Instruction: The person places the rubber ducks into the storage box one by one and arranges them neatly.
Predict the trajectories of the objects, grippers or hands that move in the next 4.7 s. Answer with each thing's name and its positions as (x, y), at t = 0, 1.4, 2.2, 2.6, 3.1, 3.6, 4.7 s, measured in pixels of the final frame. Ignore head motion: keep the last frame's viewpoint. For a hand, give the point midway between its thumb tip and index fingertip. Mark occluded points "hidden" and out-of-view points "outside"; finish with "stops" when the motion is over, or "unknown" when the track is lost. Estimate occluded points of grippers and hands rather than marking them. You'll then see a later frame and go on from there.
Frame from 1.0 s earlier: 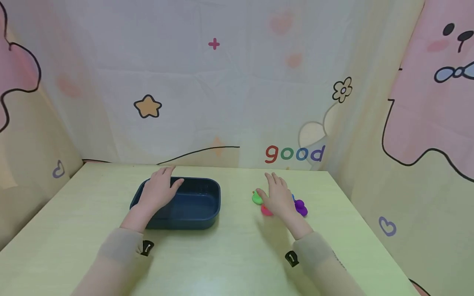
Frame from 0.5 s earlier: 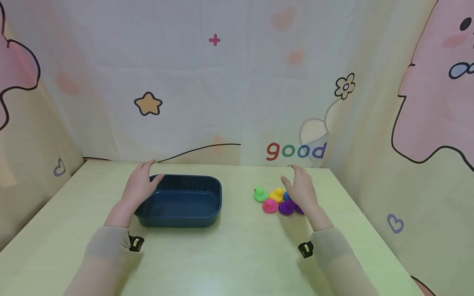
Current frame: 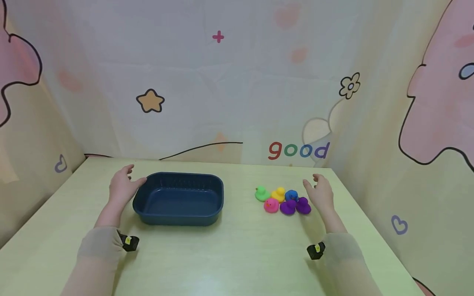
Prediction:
dark blue storage box: (179, 198) (179, 198) (193, 198) (198, 199) stops
left hand: (148, 169) (154, 184) (166, 186) (170, 185) stops
right hand: (308, 175) (304, 193) (302, 197) (301, 197) (301, 196) (304, 196) (301, 200)

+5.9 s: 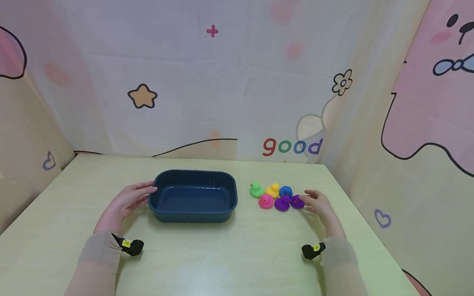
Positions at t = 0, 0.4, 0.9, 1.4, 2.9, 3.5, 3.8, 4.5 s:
purple rubber duck: (297, 202) (297, 202) (297, 200) (297, 199) (276, 174) (225, 167) (207, 169) (177, 180)
right hand: (300, 191) (298, 195) (294, 197) (293, 196) (274, 171) (226, 165) (208, 168) (180, 178)

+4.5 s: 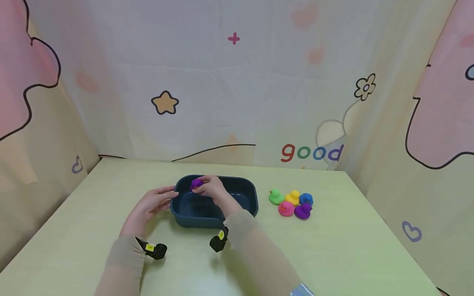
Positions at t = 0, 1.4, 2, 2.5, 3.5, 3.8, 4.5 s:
purple rubber duck: (197, 184) (191, 196) stops
right hand: (200, 183) (196, 194) (206, 185) (237, 176) (301, 178) (305, 183) (306, 193)

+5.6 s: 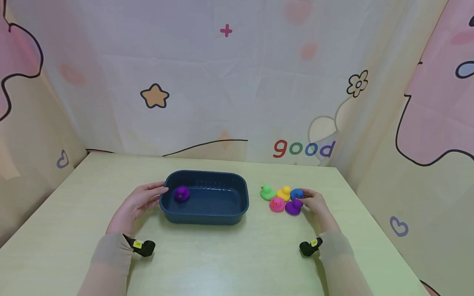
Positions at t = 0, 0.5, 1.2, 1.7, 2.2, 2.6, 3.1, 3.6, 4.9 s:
blue rubber duck: (297, 194) (298, 193) (304, 191) (306, 192) (305, 192) (302, 186) (283, 177) (256, 171) (206, 178)
right hand: (297, 191) (297, 190) (303, 188) (303, 189) (304, 189) (300, 183) (282, 173) (257, 168) (209, 177)

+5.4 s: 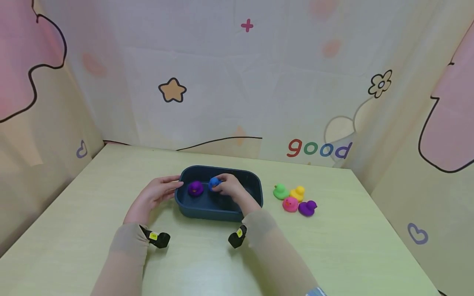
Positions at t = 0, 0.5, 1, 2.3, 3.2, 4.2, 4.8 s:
right hand: (217, 182) (215, 184) (217, 186) (268, 176) (307, 189) (307, 201) (308, 200)

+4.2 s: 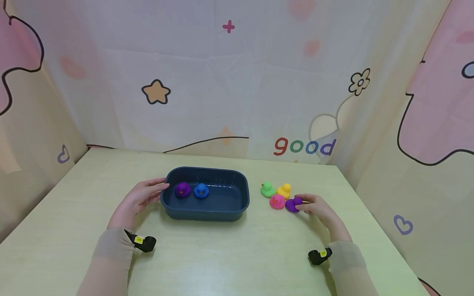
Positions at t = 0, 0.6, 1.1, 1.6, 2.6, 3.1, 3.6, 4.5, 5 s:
purple rubber duck: (293, 205) (294, 204) (299, 194) (301, 196) (300, 201) stops
right hand: (293, 198) (294, 197) (299, 188) (302, 191) (301, 197) (302, 197) (303, 189) (300, 196) (299, 197)

